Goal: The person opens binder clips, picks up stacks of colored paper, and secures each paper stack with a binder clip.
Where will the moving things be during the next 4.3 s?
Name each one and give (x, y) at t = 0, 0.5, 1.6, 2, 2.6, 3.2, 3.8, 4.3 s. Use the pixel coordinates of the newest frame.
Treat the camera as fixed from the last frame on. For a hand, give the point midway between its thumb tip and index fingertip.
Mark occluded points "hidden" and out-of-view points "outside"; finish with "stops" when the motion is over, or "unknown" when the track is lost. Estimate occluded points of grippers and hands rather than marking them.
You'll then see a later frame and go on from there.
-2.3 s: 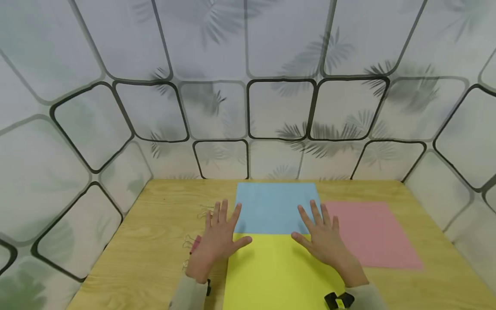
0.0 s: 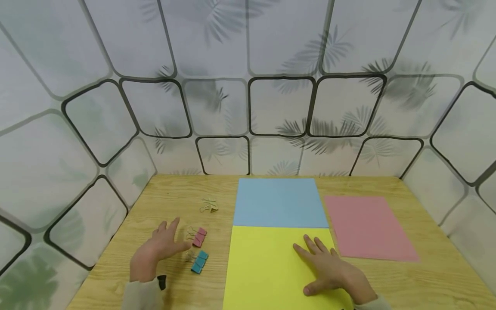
pink binder clip: (200, 237) (200, 237) (200, 237) (200, 237) (199, 238) (199, 237) (197, 236) (196, 226)
left hand: (185, 229) (184, 235) (191, 239) (193, 236) (191, 230) (193, 227) (190, 226) (187, 223)

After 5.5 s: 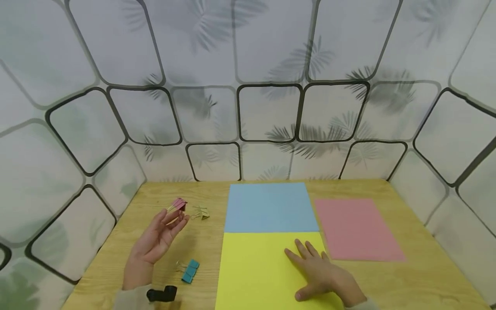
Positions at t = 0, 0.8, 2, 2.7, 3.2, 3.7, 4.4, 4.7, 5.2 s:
left hand: (172, 210) (181, 211) (191, 211) stops

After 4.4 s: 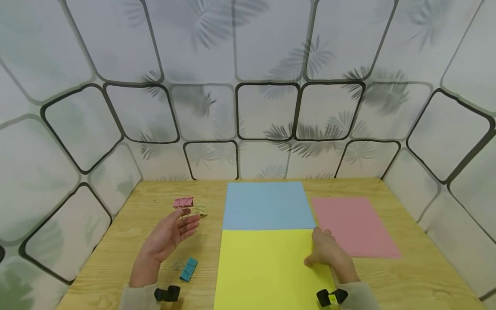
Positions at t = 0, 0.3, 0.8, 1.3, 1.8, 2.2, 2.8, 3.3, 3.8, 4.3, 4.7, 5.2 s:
pink binder clip: (184, 202) (184, 201) (181, 202) (182, 202) (182, 202) (184, 202) (184, 203) (183, 202) (184, 203) (188, 205) (187, 204) (195, 206)
yellow paper stack: (272, 270) (272, 271) (273, 271) (273, 271) (274, 270) (275, 269) (276, 269) (278, 265) (279, 253) (280, 240) (279, 226) (284, 227)
right hand: (308, 249) (309, 248) (308, 251) (312, 242) (317, 243) (320, 243) (323, 243) (321, 239) (320, 229) (325, 218) (327, 206) (332, 204)

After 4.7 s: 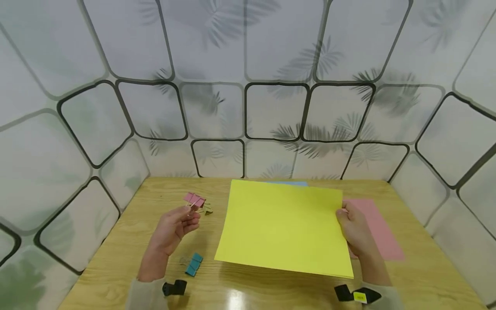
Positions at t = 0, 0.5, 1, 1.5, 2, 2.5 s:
pink binder clip: (195, 201) (203, 203) (210, 209) (216, 222) (220, 229) (221, 232)
yellow paper stack: (285, 226) (290, 227) (298, 225) (296, 229) (295, 234) (295, 235)
left hand: (194, 208) (200, 211) (205, 215) (209, 227) (214, 231) (215, 233)
right hand: (334, 207) (339, 205) (346, 206) (343, 207) stops

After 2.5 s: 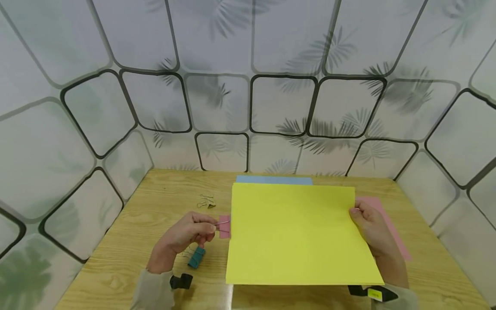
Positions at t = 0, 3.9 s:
pink binder clip: (225, 226) (225, 208)
left hand: (218, 227) (218, 208)

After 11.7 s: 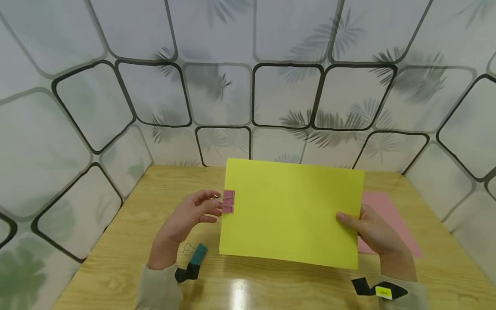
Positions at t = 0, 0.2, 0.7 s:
pink binder clip: (229, 201) (230, 204) (231, 218)
left hand: (218, 199) (220, 202) (223, 220)

